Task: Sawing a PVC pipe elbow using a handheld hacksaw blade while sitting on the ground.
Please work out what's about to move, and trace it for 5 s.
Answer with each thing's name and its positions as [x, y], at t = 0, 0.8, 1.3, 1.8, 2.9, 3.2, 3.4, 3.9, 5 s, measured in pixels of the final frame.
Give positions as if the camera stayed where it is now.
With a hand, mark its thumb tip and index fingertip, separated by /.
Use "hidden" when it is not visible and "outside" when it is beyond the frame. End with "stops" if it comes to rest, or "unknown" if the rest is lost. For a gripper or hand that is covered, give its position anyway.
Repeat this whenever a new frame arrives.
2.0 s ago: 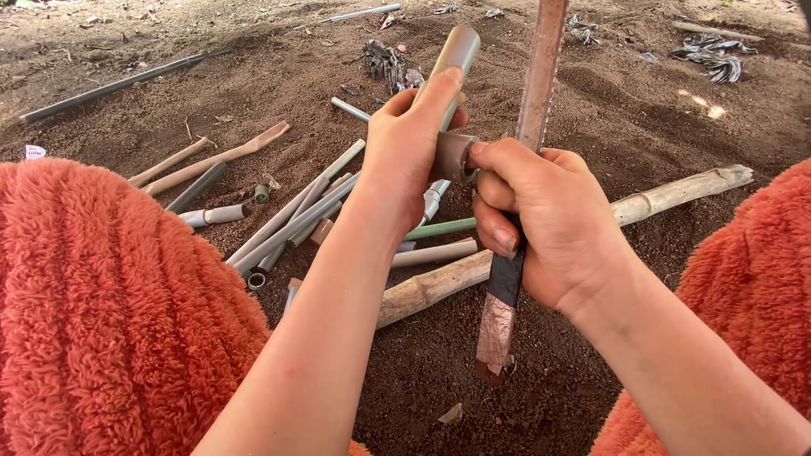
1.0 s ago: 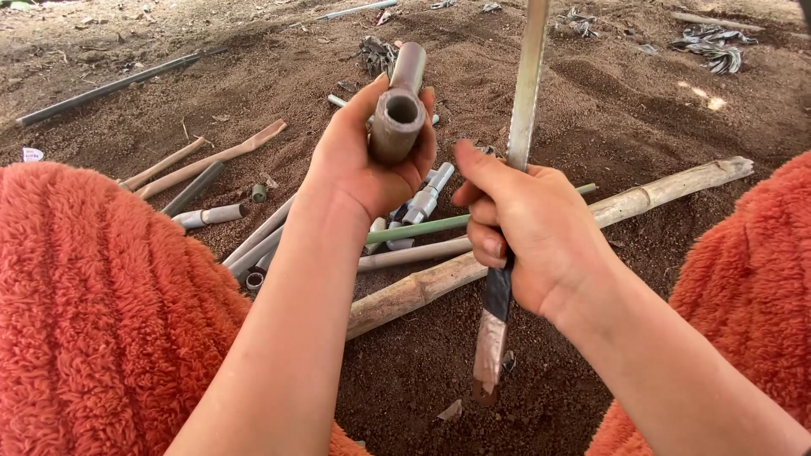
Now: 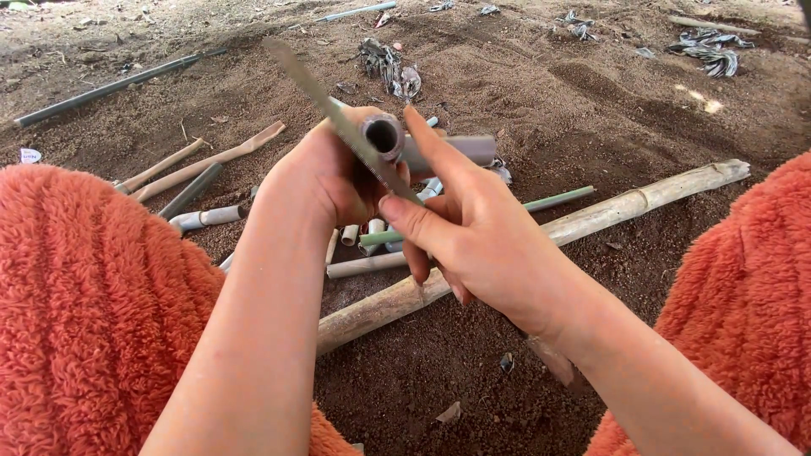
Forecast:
gray PVC elbow with pipe stub: [413, 152] [435, 168] [444, 159] [453, 157] [433, 154] [430, 151] [450, 154] [439, 146] [392, 94]
hacksaw blade with taped handle: [412, 200] [429, 197] [444, 187] [454, 182] [442, 189] [438, 181] [449, 173] [428, 172] [461, 191]
left hand: [386, 134]/[399, 140] [410, 134]/[421, 141] [428, 134]/[438, 142] [440, 140]/[448, 148] [418, 126]/[428, 137] [406, 128]/[416, 140] [426, 125]/[438, 138] [412, 112]/[423, 128] [343, 90]/[378, 71]
right hand: [386, 206]/[397, 105] [407, 203]/[412, 108] [423, 194]/[413, 143] [431, 179]/[437, 159] [419, 182]/[411, 140] [418, 178]/[412, 144] [426, 175]/[435, 153] [409, 175]/[415, 109] [436, 137]/[407, 87]

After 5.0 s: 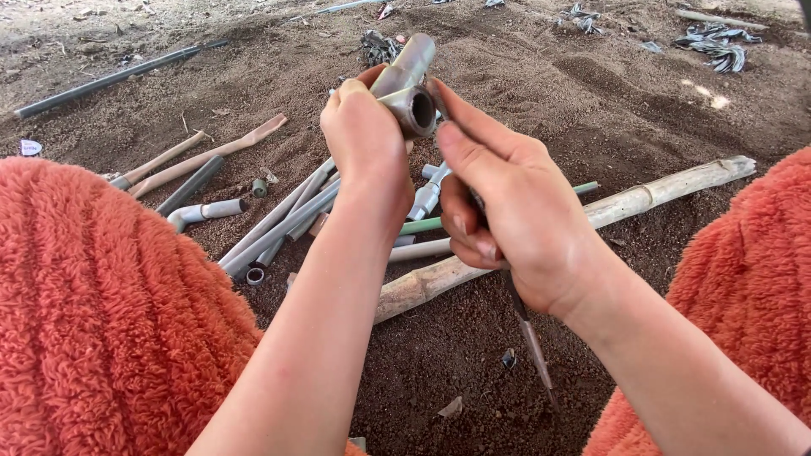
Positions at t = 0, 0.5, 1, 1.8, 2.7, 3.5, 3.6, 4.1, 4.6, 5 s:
gray PVC elbow with pipe stub: [400, 91] [402, 97] [397, 105] [402, 118] [366, 95] [373, 133] [377, 137] [402, 139] [402, 140] [372, 128]
hacksaw blade with taped handle: [471, 190] [487, 178] [463, 189] [464, 198] [466, 183] [481, 178] [486, 178] [502, 164] [501, 163] [464, 179]
left hand: [352, 87]/[387, 68] [377, 59]/[385, 80] [366, 77]/[380, 77] [371, 97]/[385, 94] [401, 89]/[366, 71] [406, 102]/[384, 104] [413, 109]/[388, 107] [443, 121]/[414, 114] [443, 121]/[409, 114] [384, 105]/[379, 113]
right hand: [447, 135]/[418, 85] [483, 107]/[427, 97] [444, 136]/[408, 89] [440, 149]/[410, 127] [453, 133]/[448, 88] [463, 138]/[448, 102] [471, 136]/[457, 113] [490, 124]/[488, 136] [484, 119]/[462, 121] [439, 156]/[427, 104]

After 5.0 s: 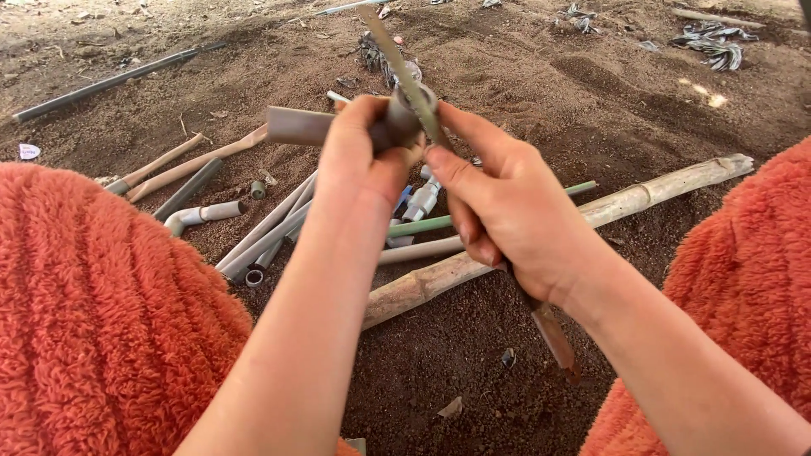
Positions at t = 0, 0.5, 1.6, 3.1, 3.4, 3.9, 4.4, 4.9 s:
gray PVC elbow with pipe stub: [367, 127] [351, 119] [379, 81] [373, 94] [332, 73] [328, 94] [310, 110] [311, 118]
hacksaw blade with taped handle: [459, 177] [458, 166] [516, 159] [505, 166] [479, 171] [473, 152] [446, 187] [476, 233]
left hand: [378, 103]/[374, 112] [385, 95]/[383, 104] [430, 83]/[409, 59] [374, 57]/[378, 58] [302, 33]/[333, 45] [369, 94]/[324, 85] [270, 75]/[318, 111] [281, 78]/[309, 107]
right hand: [432, 154]/[421, 102] [437, 149]/[426, 90] [478, 115]/[469, 121] [479, 120]/[440, 102] [463, 115]/[413, 125] [452, 152]/[439, 168] [427, 176]/[412, 205] [470, 235]/[455, 265]

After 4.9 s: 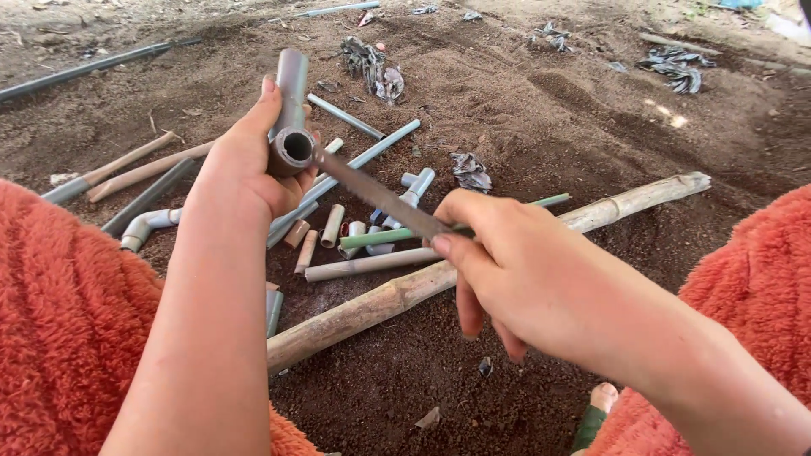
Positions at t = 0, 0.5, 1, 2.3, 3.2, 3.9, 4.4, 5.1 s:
gray PVC elbow with pipe stub: [290, 122] [343, 122] [349, 92] [401, 222] [334, 114] [393, 146] [412, 206] [355, 137]
hacksaw blade with taped handle: [456, 241] [465, 244] [467, 242] [582, 140] [459, 264] [551, 175] [562, 113] [520, 256]
left hand: [261, 80]/[289, 110] [340, 69]/[349, 108] [327, 39]/[346, 38] [425, 195]/[417, 224] [322, 76]/[332, 100] [394, 95]/[391, 132] [415, 168]/[418, 205] [373, 108]/[377, 124]
right hand: [450, 243]/[435, 272] [466, 251]/[455, 301] [482, 250]/[474, 202] [572, 128]/[532, 136] [435, 216]/[408, 261] [519, 184]/[544, 215] [513, 113]/[515, 141] [457, 230]/[459, 287]

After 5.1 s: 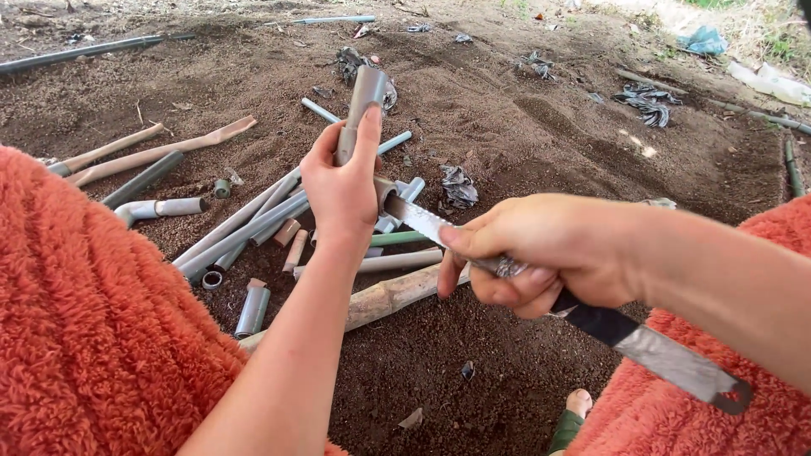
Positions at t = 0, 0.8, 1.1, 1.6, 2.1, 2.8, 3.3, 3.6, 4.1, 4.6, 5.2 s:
gray PVC elbow with pipe stub: [352, 142] [377, 156] [379, 228] [307, 143] [307, 149] [285, 146] [371, 137] [429, 155] [461, 176] [437, 184] [417, 189]
hacksaw blade with taped handle: [507, 266] [512, 250] [545, 190] [452, 221] [447, 247] [471, 252] [454, 222] [486, 211] [503, 205] [488, 211] [467, 208]
left hand: [373, 115]/[375, 131] [389, 125]/[395, 146] [383, 207]/[369, 230] [307, 106]/[323, 141] [322, 119]/[309, 147] [266, 115]/[278, 135] [389, 109]/[371, 110] [453, 165]/[423, 121] [408, 121]/[479, 133] [420, 129]/[447, 132] [391, 133]/[422, 156]
right hand: [449, 238]/[447, 293] [463, 260]/[485, 292] [500, 201]/[499, 206] [431, 226]/[422, 243] [427, 245]/[418, 270] [469, 201]/[429, 226] [446, 187]/[431, 140] [488, 166]/[481, 154] [505, 159]/[487, 140] [484, 172]/[477, 129] [452, 196]/[439, 152]

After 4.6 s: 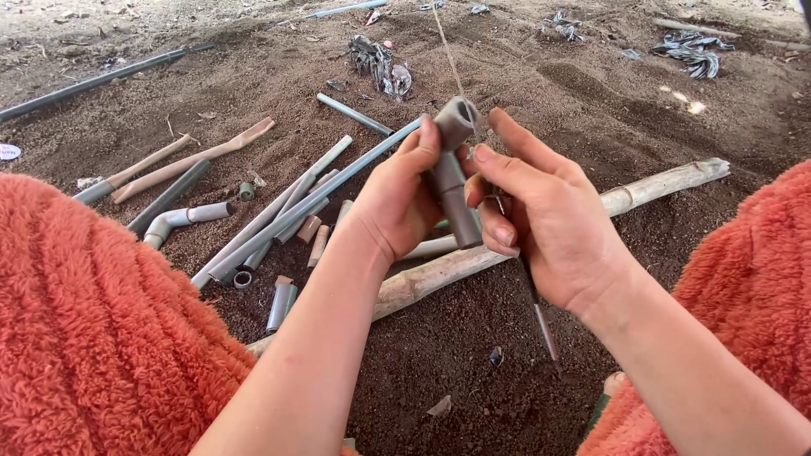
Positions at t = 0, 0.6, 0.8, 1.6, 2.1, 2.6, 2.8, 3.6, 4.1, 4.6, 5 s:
gray PVC elbow with pipe stub: [447, 171] [426, 178] [439, 193] [402, 177] [405, 162] [421, 149] [422, 150] [441, 170] [453, 173] [434, 189] [416, 181]
hacksaw blade with taped handle: [497, 196] [476, 195] [477, 181] [457, 187] [477, 188] [498, 181] [519, 182] [544, 174] [556, 156] [531, 166] [499, 190]
left hand: [423, 116]/[455, 115] [394, 123]/[429, 144] [414, 135]/[452, 161] [383, 114]/[417, 142] [374, 100]/[409, 129] [383, 73]/[444, 101] [385, 70]/[444, 101] [438, 92]/[470, 140] [445, 100]/[466, 154] [447, 121]/[461, 172] [410, 114]/[435, 150]
right hand: [488, 156]/[481, 110] [458, 183]/[444, 139] [471, 176]/[454, 138] [450, 184]/[429, 151] [460, 163]/[444, 131] [494, 136]/[457, 129] [508, 117]/[472, 122] [505, 134]/[498, 132] [506, 148]/[510, 143] [494, 170]/[489, 168] [468, 190]/[465, 189]

